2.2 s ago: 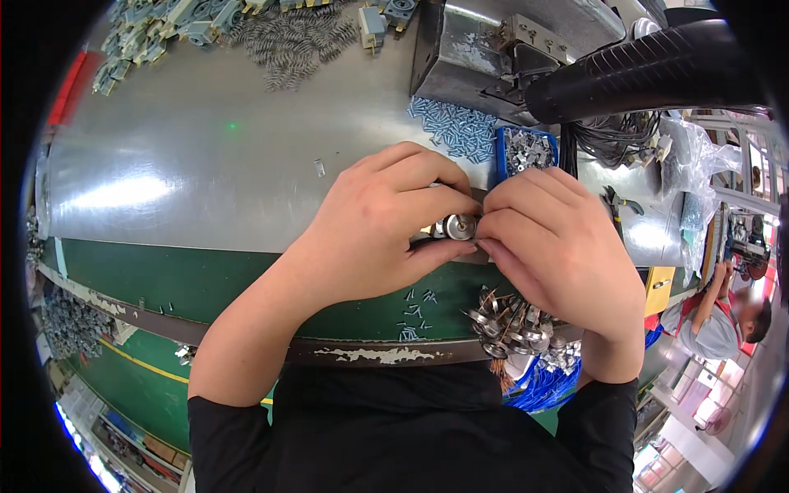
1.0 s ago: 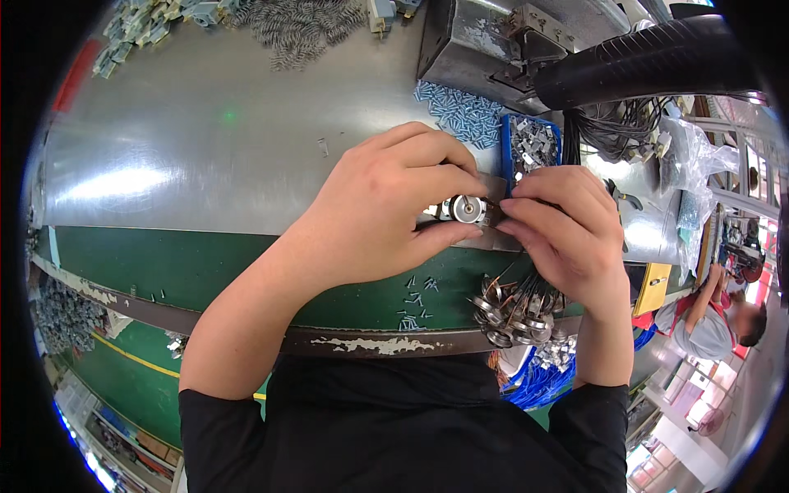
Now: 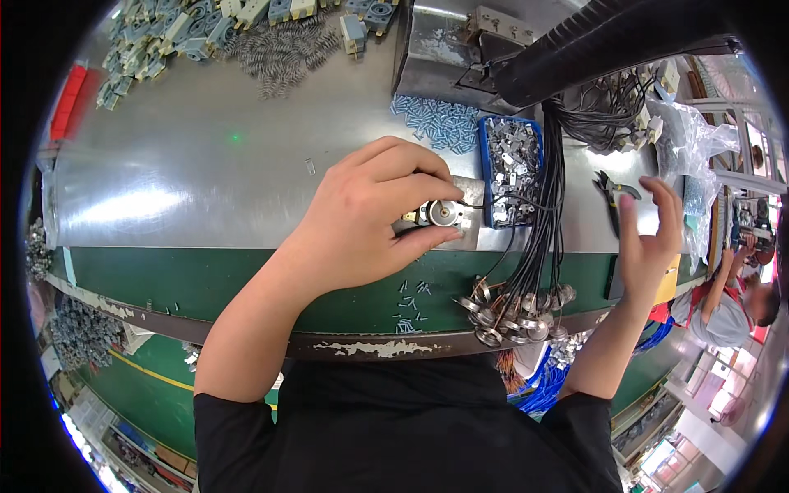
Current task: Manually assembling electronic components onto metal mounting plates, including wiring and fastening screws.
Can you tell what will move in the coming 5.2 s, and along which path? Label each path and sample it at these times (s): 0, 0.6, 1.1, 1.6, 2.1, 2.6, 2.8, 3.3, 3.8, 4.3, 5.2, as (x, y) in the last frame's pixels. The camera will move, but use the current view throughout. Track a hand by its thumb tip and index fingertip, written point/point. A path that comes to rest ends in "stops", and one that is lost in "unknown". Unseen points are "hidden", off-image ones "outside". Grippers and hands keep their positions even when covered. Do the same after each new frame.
black and yellow cutting pliers: (611, 194) (622, 201) (515, 233) (504, 233) (505, 230) (502, 233) (503, 231) (501, 232) (502, 231) (509, 238) (548, 261)
right hand: (627, 199)/(642, 183) (621, 211)/(630, 193) (522, 258)/(516, 217) (509, 258)/(500, 220) (513, 254)/(500, 216) (512, 261)/(498, 220) (511, 258)/(499, 219) (511, 258)/(500, 219) (508, 257)/(498, 218) (517, 264)/(509, 224) (534, 288)/(552, 240)

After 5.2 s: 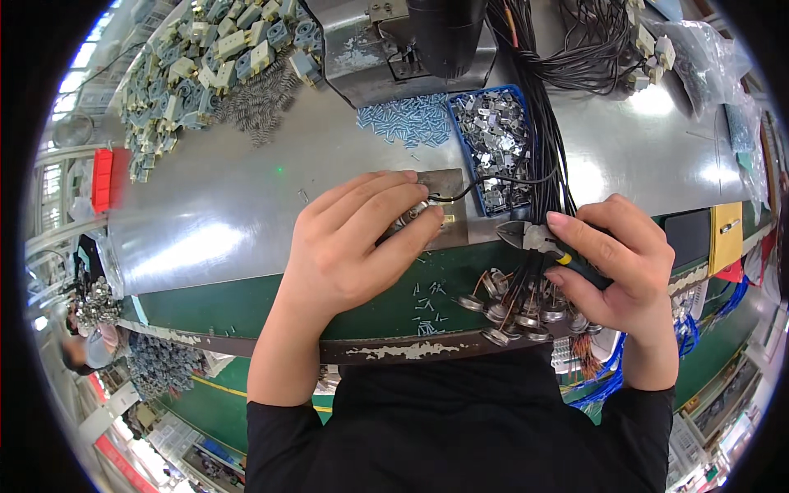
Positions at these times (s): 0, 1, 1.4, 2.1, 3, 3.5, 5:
black and yellow cutting pliers: (555, 244) (494, 221) (491, 218) (587, 225) (585, 241) (516, 338) (448, 354)
small thin metal pin: hidden hidden hidden hidden hidden (422, 353) (366, 380)
right hand: (551, 276)/(554, 217) (514, 249)/(485, 210) (516, 245)/(483, 206) (577, 251)/(583, 197) (574, 267)/(591, 212) (492, 378)/(539, 350) (425, 398)/(458, 376)

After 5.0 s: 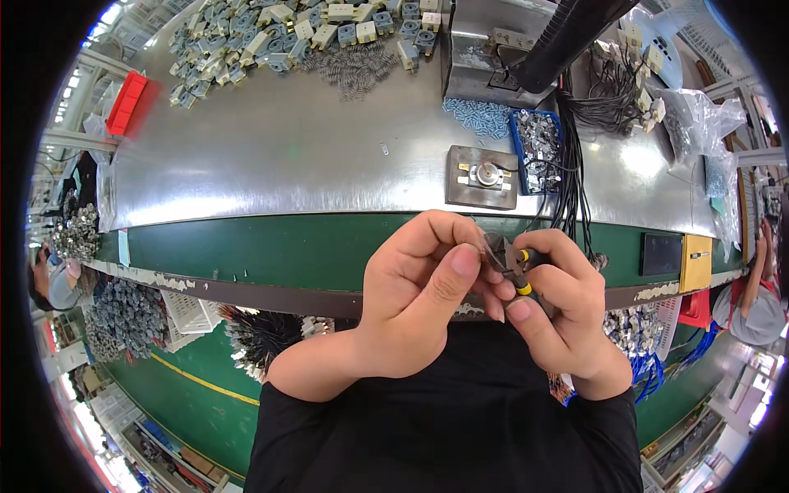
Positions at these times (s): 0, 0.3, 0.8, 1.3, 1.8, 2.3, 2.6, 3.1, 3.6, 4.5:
small thin metal pin: (488, 250) (485, 246) (489, 237) (487, 235) (483, 234) (484, 233) (487, 237) (487, 250) stops
left hand: (456, 251)/(483, 250) (452, 237)/(479, 240) (459, 230)/(477, 240) (455, 224)/(475, 240) (447, 224)/(468, 229) (446, 221)/(467, 226) (455, 229)/(471, 229) (457, 241)/(466, 245) (458, 248)/(470, 240) (457, 245)/(467, 246)
right hand: (498, 306)/(519, 293) (497, 300)/(528, 287) (501, 291)/(535, 281) (505, 287)/(538, 278) (507, 294)/(540, 283) (509, 293)/(542, 284) (513, 296)/(547, 288) (510, 303)/(539, 295) (510, 306)/(536, 295) (512, 313)/(536, 298)

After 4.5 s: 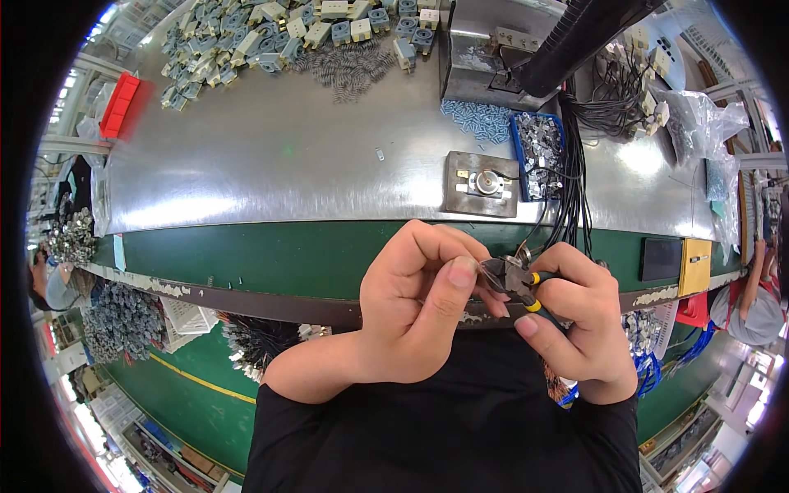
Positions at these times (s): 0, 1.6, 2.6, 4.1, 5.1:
black and yellow cutting pliers: (528, 286) (529, 295) (545, 283) (519, 304) (649, 188)
small thin metal pin: (487, 271) (492, 274) hidden (406, 295) hidden
left hand: (456, 264)/(466, 264) (466, 273)/(472, 268) (475, 263)/(476, 264) (387, 286)/(403, 294) (402, 204)/(414, 207)
right hand: (511, 328)/(536, 313) (509, 320)/(520, 279) (521, 310)/(544, 270) (508, 328)/(542, 320) (644, 190)/(652, 200)

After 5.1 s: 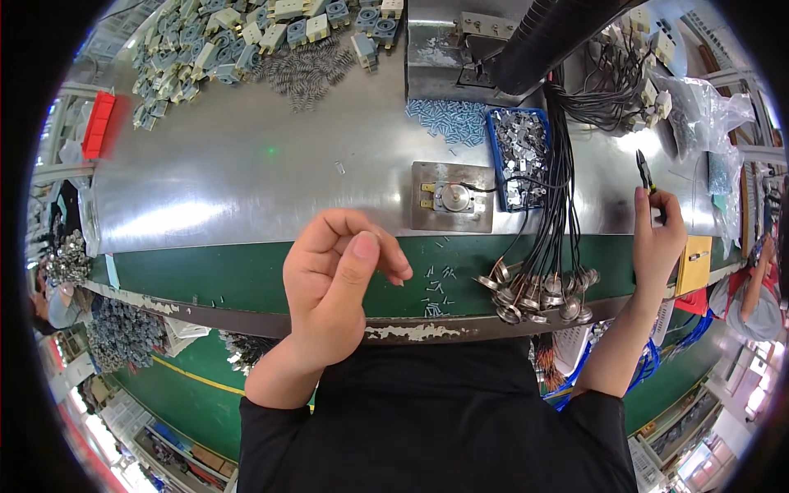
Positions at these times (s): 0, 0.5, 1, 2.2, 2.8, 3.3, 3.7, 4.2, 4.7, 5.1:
black and yellow cutting pliers: (648, 186) (640, 172) stops
small thin metal pin: hidden hidden (508, 263) hidden (481, 194) (473, 204) (484, 207) hidden hidden hidden
left hand: (356, 237)/(371, 235) (431, 248)/(446, 248) (488, 261)/(500, 267) (460, 220)/(466, 182) stops
right hand: (643, 190)/(651, 200) (654, 190)/(661, 187) (504, 291)/(501, 262) (523, 179)/(502, 148) (500, 195)/(472, 142) (494, 206)/(456, 165) (505, 207)/(487, 188) (506, 235)/(488, 202) (500, 229)/(490, 197) (505, 225)/(490, 197)

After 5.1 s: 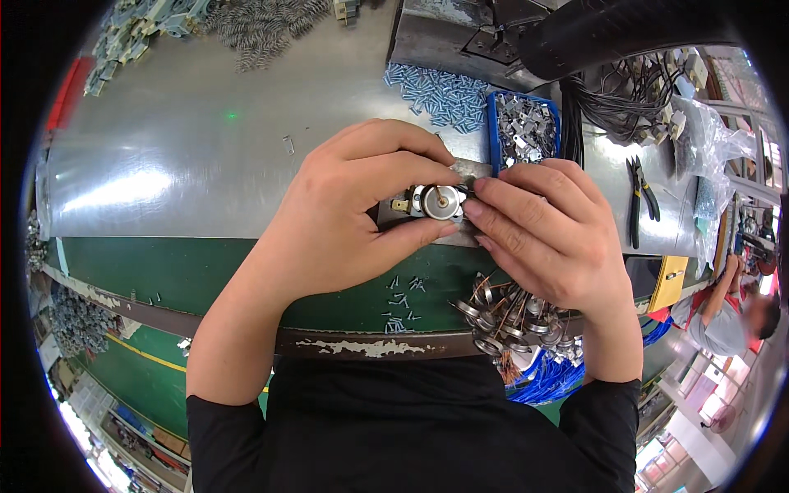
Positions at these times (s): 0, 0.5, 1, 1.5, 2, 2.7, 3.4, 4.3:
black and yellow cutting pliers: (639, 191) (639, 191) (639, 191) (639, 191) (639, 191) (639, 191) (639, 202) (518, 226)
right hand: (491, 235)/(481, 203) (497, 256)/(477, 206) (494, 268)/(474, 206) (494, 274)/(489, 203) (473, 281)/(473, 203) (557, 214)/(566, 210) (640, 206)/(648, 198) (523, 250)/(516, 210)

